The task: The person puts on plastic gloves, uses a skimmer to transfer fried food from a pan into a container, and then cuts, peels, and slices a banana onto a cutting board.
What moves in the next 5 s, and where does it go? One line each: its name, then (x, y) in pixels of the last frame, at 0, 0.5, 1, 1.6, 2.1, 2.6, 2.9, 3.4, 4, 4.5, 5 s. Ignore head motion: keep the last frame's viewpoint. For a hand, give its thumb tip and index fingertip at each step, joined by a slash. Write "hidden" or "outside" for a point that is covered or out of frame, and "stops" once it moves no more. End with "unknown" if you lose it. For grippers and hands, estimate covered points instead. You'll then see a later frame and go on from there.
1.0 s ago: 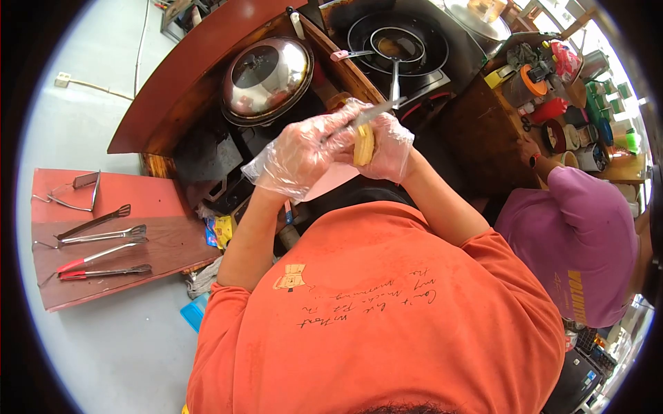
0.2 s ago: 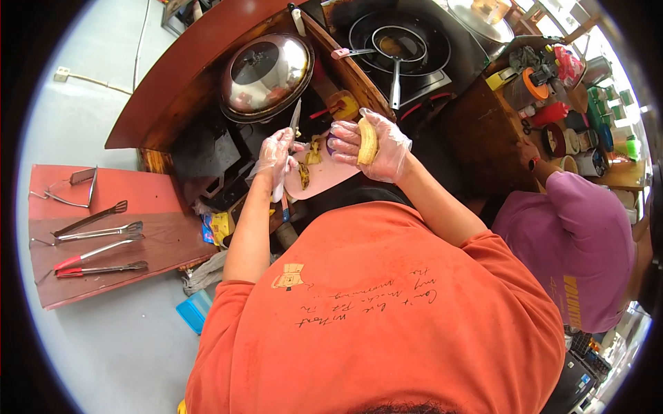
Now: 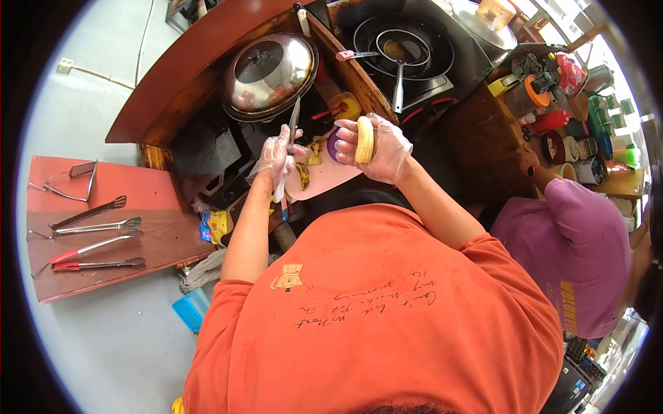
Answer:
kitchen knife: (293, 122) (345, 153) (354, 162) (360, 152) (327, 99) (295, 124) (294, 124) (306, 120) (349, 162) (341, 123) (311, 130)
peeled banana: (365, 140) (349, 134) (352, 138) (355, 135) (344, 155) (348, 151) (351, 147) (352, 140) (349, 141) (347, 151) (351, 146)
left hand: (289, 123)/(301, 133) (334, 166)/(333, 140) (347, 173)/(345, 143) (347, 163)/(349, 142) (315, 117)/(316, 104) (290, 129)/(292, 127) (289, 128)/(293, 132) (295, 132)/(296, 124) (332, 169)/(339, 149) (325, 134)/(327, 119) (301, 142)/(301, 119)
right hand: (366, 112)/(348, 122) (357, 110)/(345, 115) (357, 106)/(351, 112) (361, 107)/(353, 105) (352, 115)/(333, 134) (349, 141)/(340, 136) (354, 134)/(344, 128) (356, 120)/(347, 116) (354, 121)/(343, 115) (351, 124)/(340, 126) (359, 118)/(350, 123)

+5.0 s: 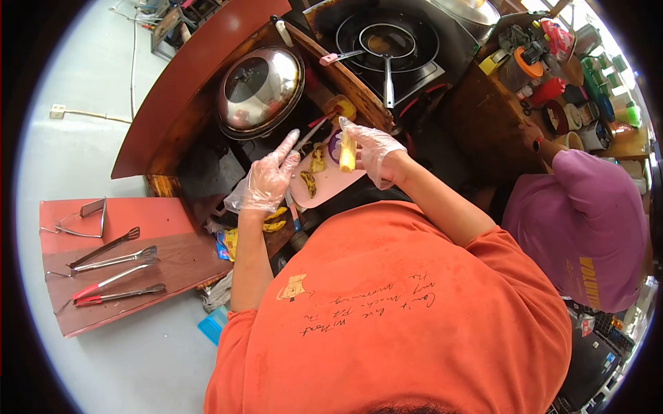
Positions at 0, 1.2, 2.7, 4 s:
kitchen knife: (305, 140) (355, 159) (369, 152) (309, 158)
peeled banana: (347, 149) (350, 163) (381, 120) (366, 130)
left hand: (296, 153)/(293, 131) (335, 171)/(339, 156) (353, 166)/(353, 140) (306, 177)/(313, 167)
right hand: (349, 121)/(342, 127) (339, 155)/(335, 136) (382, 85)/(374, 101) (346, 105)/(344, 120)

